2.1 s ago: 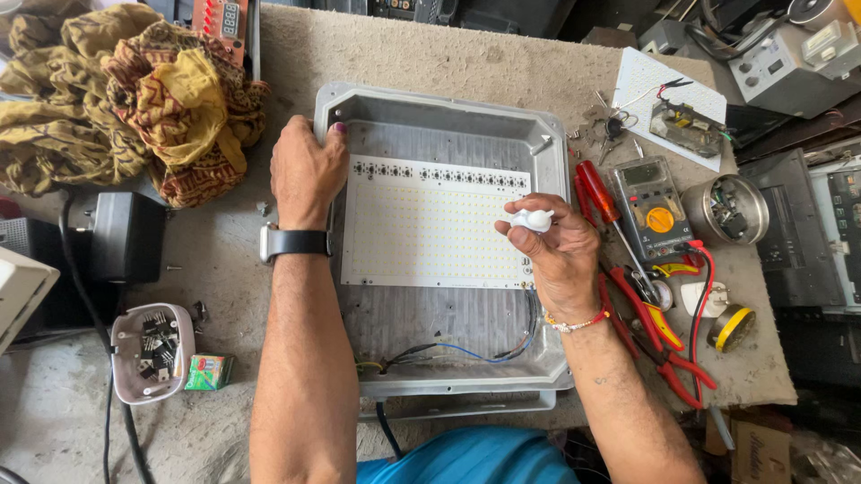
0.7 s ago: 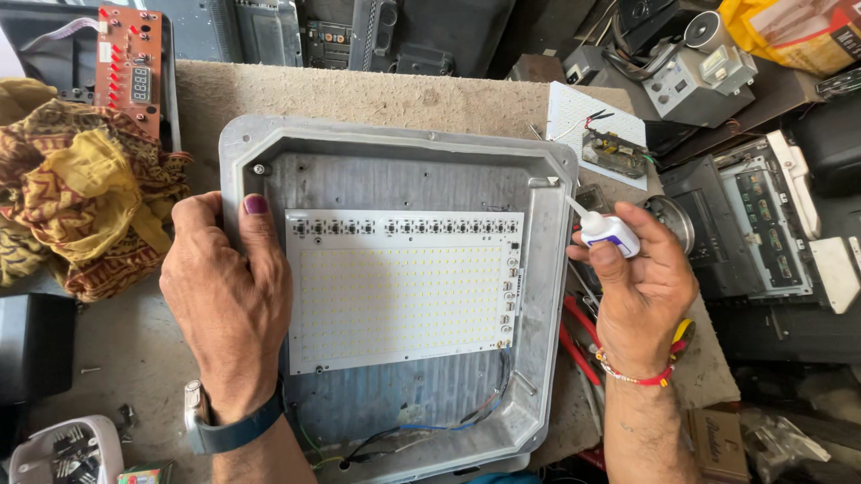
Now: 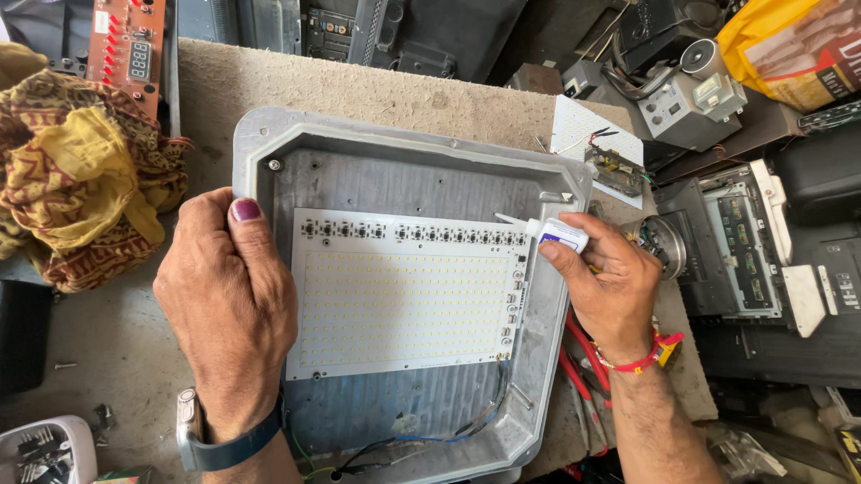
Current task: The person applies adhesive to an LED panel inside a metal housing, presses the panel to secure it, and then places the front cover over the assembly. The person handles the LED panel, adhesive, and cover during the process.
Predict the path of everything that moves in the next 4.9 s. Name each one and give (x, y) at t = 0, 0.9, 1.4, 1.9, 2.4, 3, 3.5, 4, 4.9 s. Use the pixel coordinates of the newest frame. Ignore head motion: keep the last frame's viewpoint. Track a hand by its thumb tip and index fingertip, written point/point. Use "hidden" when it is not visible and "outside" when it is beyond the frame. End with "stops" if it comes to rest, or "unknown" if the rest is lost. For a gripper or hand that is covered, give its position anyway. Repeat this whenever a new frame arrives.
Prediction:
small white glue bottle: (558, 235) (554, 232) (558, 234) (570, 236) (569, 235) (568, 234) (550, 232) (541, 229) (514, 222)
right hand: (548, 246)/(563, 215) (543, 245)/(557, 212) (548, 246)/(562, 215) (557, 248)/(573, 218) (555, 245)/(573, 215) (555, 243)/(572, 215) (540, 243)/(552, 213) (531, 240)/(542, 210) (504, 235)/(509, 204)

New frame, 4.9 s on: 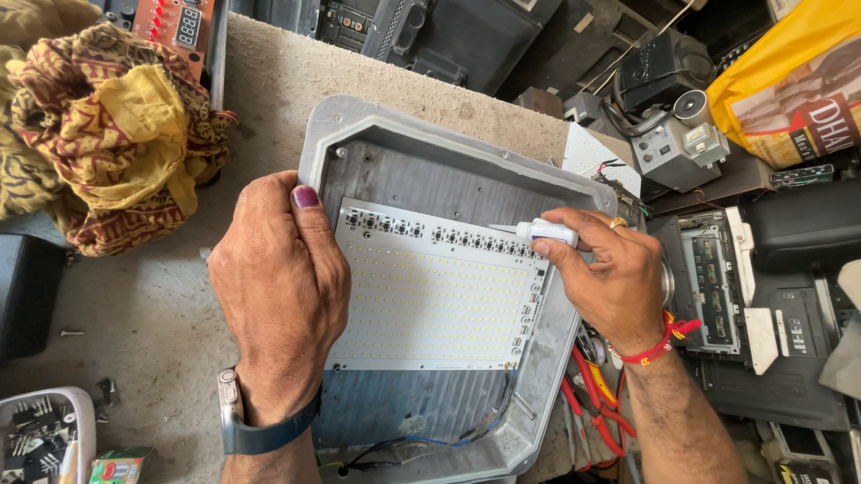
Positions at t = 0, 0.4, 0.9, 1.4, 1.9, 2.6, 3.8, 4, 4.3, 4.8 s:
gray metal housing with LED panel: (437, 293) (435, 294) (430, 298) (431, 300) (424, 304) (418, 306) (428, 311) stops
small white glue bottle: (549, 233) (541, 231) (529, 229) (524, 228) (506, 224) (478, 216) (472, 212) (457, 209) (453, 208) (435, 202)
left hand: (304, 188)/(306, 190) (303, 189)/(303, 191) (304, 194)/(304, 194) (308, 196)/(304, 191) (303, 198)/(302, 194) (300, 200)/(303, 195) stops
right hand: (538, 244)/(546, 215) (529, 243)/(538, 213) (520, 242)/(528, 211) (514, 242)/(517, 213) (498, 237)/(502, 205) (470, 232)/(472, 197) (465, 227)/(466, 195) (450, 225)/(451, 191) (445, 223)/(446, 188) (426, 222)/(426, 186)

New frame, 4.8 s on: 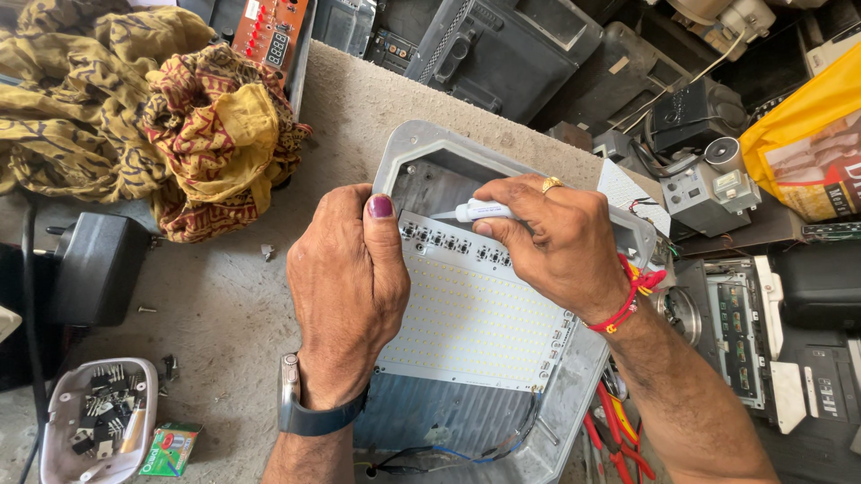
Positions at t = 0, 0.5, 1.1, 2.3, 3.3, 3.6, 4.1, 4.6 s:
gray metal housing with LED panel: (471, 307) (482, 300) (493, 290) (488, 282) (492, 292) (480, 304) (453, 303) (507, 322)
small white glue bottle: (486, 211) (531, 225) (624, 257) (622, 254) (623, 255) (644, 292) (613, 399) (595, 411)
left hand: (377, 198)/(380, 200) (386, 190)/(383, 191) (386, 178)/(374, 192) (387, 170)/(363, 190) (394, 172)/(377, 187) (385, 153)/(369, 193) (367, 155)/(344, 189) (515, 436)/(492, 396)
right hand: (475, 228)/(480, 196) (521, 240)/(527, 210) (613, 267)/(623, 243) (615, 265)/(623, 246) (610, 268)/(621, 247) (643, 296)/(655, 281) (610, 415)/(628, 384) (585, 422)/(608, 397)

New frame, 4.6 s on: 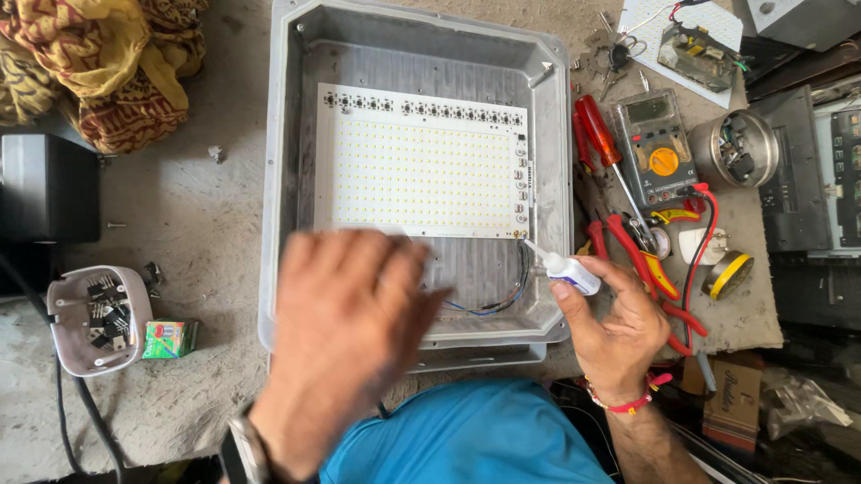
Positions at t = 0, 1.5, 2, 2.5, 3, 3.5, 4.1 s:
gray metal housing with LED panel: (421, 175) (400, 184) (399, 184) (392, 190) (386, 190) stops
small white glue bottle: (570, 273) (545, 260) (539, 259) (524, 259) (497, 255) (481, 253) (458, 252)
left hand: (439, 289)/(410, 251) (447, 356)/(446, 332) (454, 356)/(447, 341) (453, 359)/(443, 348) (450, 361)/(438, 359) (451, 362)/(439, 357) (453, 366)/(436, 366)
right hand: (560, 285)/(585, 257) (536, 280)/(546, 250) (532, 278)/(536, 253) (521, 276)/(521, 252) (496, 270)/(494, 250) (481, 268)/(478, 248) (462, 269)/(453, 248)

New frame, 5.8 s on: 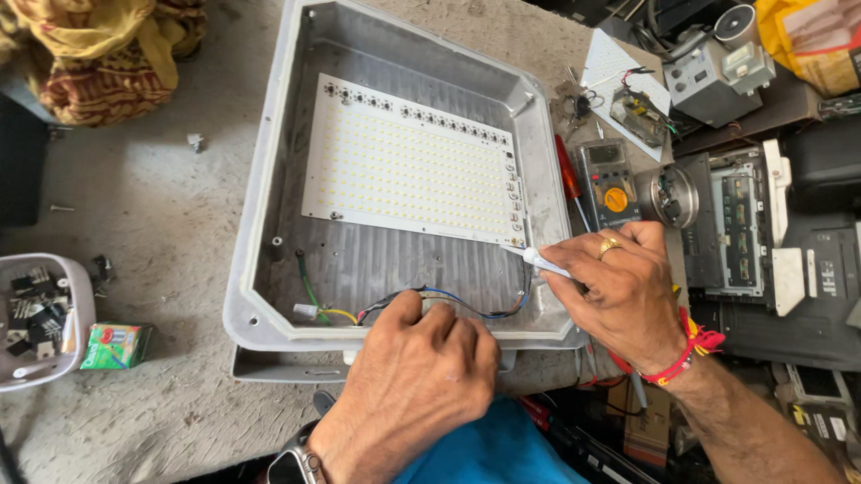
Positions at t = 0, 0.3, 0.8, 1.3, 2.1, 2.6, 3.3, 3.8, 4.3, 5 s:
gray metal housing with LED panel: (410, 175) (412, 178) (412, 174) (417, 177) (415, 192) (422, 200) (425, 198) (396, 193) (400, 188) (376, 188)
small white glue bottle: (545, 261) (549, 261) (547, 260) (547, 262) (683, 302) (686, 326) (677, 322) stops
black tape roll: hidden hidden hidden hidden (617, 268) (617, 268) (617, 268) (617, 268) (655, 252) (448, 216)
left hand: (456, 359)/(458, 332) (458, 356)/(460, 327) (460, 350)/(461, 331) (460, 352)/(462, 331) (415, 355)/(434, 325) (403, 335)/(427, 325) (420, 353)/(445, 328) (403, 353)/(422, 326) (446, 378)/(438, 337) (448, 348)/(425, 323)
right hand: (544, 275)/(544, 256) (549, 276)/(546, 255) (546, 275)/(544, 254) (550, 272)/(546, 256) (682, 311)/(693, 298) (684, 324)/(704, 322) (551, 294)/(572, 271) (593, 298)/(591, 285) (661, 242)/(669, 238) (423, 180)/(428, 106)

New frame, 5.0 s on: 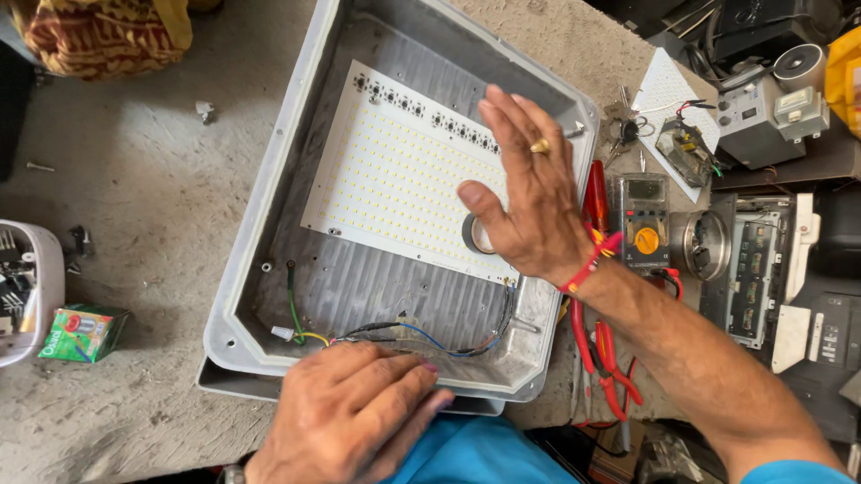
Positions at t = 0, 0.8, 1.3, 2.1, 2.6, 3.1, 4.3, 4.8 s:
gray metal housing with LED panel: (410, 195) (400, 184) (400, 178) (402, 181) (418, 172) (443, 173) (520, 171) (520, 171)
left hand: (451, 393)/(432, 364) (305, 116)/(292, 119) (298, 97)/(305, 120) (294, 108)/(302, 117) (299, 114)/(306, 114) (292, 134)/(291, 130) (492, 198)/(519, 170) (595, 260)/(565, 235)
right hand: (463, 189)/(489, 103) (411, 251)/(423, 128) (409, 257)/(419, 134) (410, 258)/(416, 138) (408, 270)/(417, 137) (412, 276)/(417, 146) (413, 245)/(424, 125) unknown

